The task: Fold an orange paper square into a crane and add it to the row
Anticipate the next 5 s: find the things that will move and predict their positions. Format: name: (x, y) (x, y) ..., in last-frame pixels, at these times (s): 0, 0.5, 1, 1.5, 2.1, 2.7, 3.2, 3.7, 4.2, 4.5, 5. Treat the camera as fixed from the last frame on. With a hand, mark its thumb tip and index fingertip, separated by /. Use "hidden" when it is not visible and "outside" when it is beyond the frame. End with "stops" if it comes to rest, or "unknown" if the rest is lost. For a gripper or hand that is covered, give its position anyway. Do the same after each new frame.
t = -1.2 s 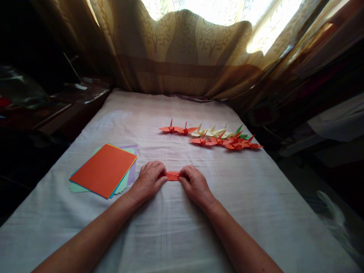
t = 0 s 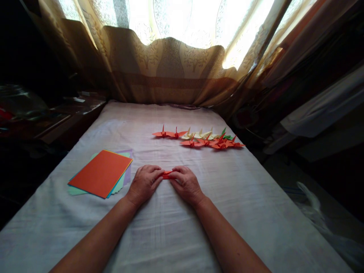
partly folded orange paper crane: (167, 174) (168, 175) (167, 175) (165, 175) (165, 177) (164, 163) (163, 168) (161, 169) (160, 169) (157, 167) (157, 165)
left hand: (162, 178)/(165, 173) (165, 179)/(167, 177) (166, 177)/(166, 178) (161, 173)/(161, 174) (162, 175)/(162, 174) (154, 167)/(154, 168) (164, 170)/(163, 166) (162, 169)/(161, 169) (162, 168)/(160, 168) (160, 166)/(158, 167) (161, 168)/(159, 166)
right hand: (171, 179)/(167, 177) (170, 178)/(168, 178) (169, 177)/(168, 177) (170, 172)/(168, 174) (171, 173)/(169, 175) (168, 166)/(172, 151) (163, 168)/(161, 164) (163, 169)/(161, 167) (166, 170)/(164, 170) (161, 171)/(159, 168) (162, 172)/(157, 169)

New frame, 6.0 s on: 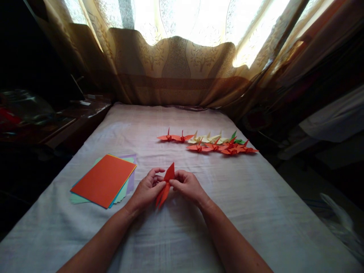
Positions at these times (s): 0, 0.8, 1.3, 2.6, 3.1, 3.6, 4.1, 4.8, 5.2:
partly folded orange paper crane: (167, 183) (169, 184) (175, 180) (174, 178) (179, 181) (178, 179) (177, 180) stops
left hand: (169, 182)/(165, 172) (163, 190)/(166, 167) (172, 201)/(174, 183) (178, 206)/(176, 188) (179, 195)/(179, 181) (184, 209)/(185, 191) (181, 204)/(181, 193) stops
right hand: (169, 182)/(169, 182) (175, 177)/(175, 177) (184, 173)/(184, 168) (181, 190)/(181, 180) (185, 185)/(179, 182) (182, 179)/(175, 171) (180, 178)/(175, 171) (186, 175)/(174, 169) (186, 178)/(178, 171)

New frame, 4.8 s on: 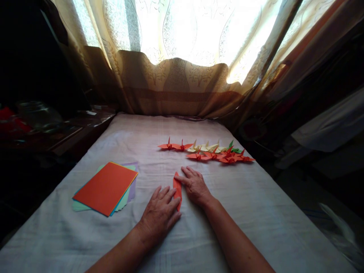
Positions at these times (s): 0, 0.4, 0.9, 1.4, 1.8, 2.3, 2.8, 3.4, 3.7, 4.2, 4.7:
left hand: (181, 213)/(181, 201) (181, 213)/(180, 201) (177, 212)/(178, 195) (174, 209)/(178, 191) (166, 206)/(177, 193) (173, 196)/(176, 193) (174, 186)/(174, 189) (173, 184)/(173, 189) (173, 184)/(172, 188) (174, 185)/(177, 179) (174, 186)/(175, 180)
right hand: (186, 183)/(175, 177) (186, 185)/(179, 179) (183, 191)/(176, 185) (183, 194)/(177, 187) (179, 198)/(174, 190) (180, 191)/(176, 190) (180, 187)/(178, 189) (180, 185)/(180, 188) (180, 185)/(180, 183) stops

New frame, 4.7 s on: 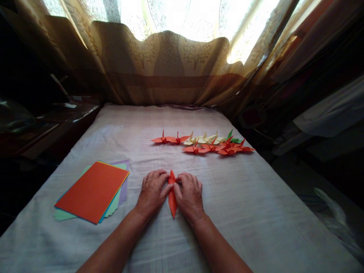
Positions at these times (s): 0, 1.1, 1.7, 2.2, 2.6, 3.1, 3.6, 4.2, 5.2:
partly folded orange paper crane: (172, 193) (173, 193) (172, 192) (173, 191) (172, 190) (172, 194) (173, 169) (178, 191) (161, 194)
left hand: (169, 184)/(171, 177) (170, 184)/(174, 175) (168, 177)/(171, 174) (168, 187)/(171, 178) (167, 181)/(171, 180) (171, 181)/(175, 187) (164, 175)/(164, 175) (174, 189)/(176, 187) (159, 205)/(160, 207)
right hand: (176, 184)/(175, 182) (176, 183)/(175, 182) (175, 186)/(175, 182) (179, 188)/(175, 182) (180, 190)/(174, 184) (184, 185)/(178, 182) (187, 186)/(189, 167) (182, 193)/(177, 192) (166, 200)/(165, 204)

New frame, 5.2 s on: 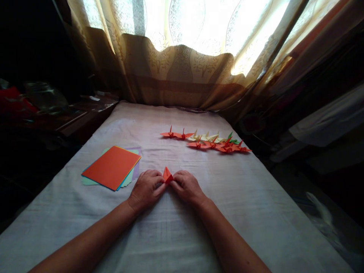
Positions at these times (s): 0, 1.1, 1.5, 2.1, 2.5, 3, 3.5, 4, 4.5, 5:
left hand: (165, 184)/(165, 186) (164, 177)/(163, 182) (164, 177)/(163, 178) (166, 178)/(170, 172) (165, 177)/(169, 172) (165, 180)/(170, 174) (164, 182)/(170, 173) (162, 181)/(169, 173) (157, 180)/(165, 171) (164, 177)/(164, 176)
right hand: (171, 181)/(170, 185) (171, 178)/(170, 179) (171, 177)/(171, 178) (169, 180)/(168, 179) (168, 187)/(164, 179) (167, 191)/(162, 181) (167, 191)/(163, 181) (168, 193)/(164, 180) (172, 182)/(167, 180) (170, 180)/(168, 178)

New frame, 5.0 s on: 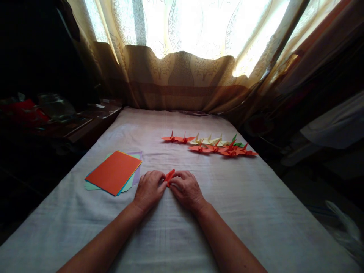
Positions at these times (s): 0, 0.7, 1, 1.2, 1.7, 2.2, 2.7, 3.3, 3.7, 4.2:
left hand: (165, 182)/(165, 182) (168, 183)/(169, 175) (169, 182)/(169, 175) (169, 181)/(169, 175) (168, 182)/(169, 174) (170, 184)/(169, 173) (165, 180)/(169, 175) (169, 181)/(171, 177) (169, 178)/(170, 180) (169, 177)/(170, 182)
right hand: (171, 185)/(168, 183) (173, 180)/(174, 177) (173, 178)/(173, 177) (173, 179)/(173, 177) (174, 181)/(173, 177) (176, 178)/(176, 177) (176, 182)/(172, 172) (176, 178)/(174, 179) (174, 179)/(173, 178) (172, 180)/(173, 178)

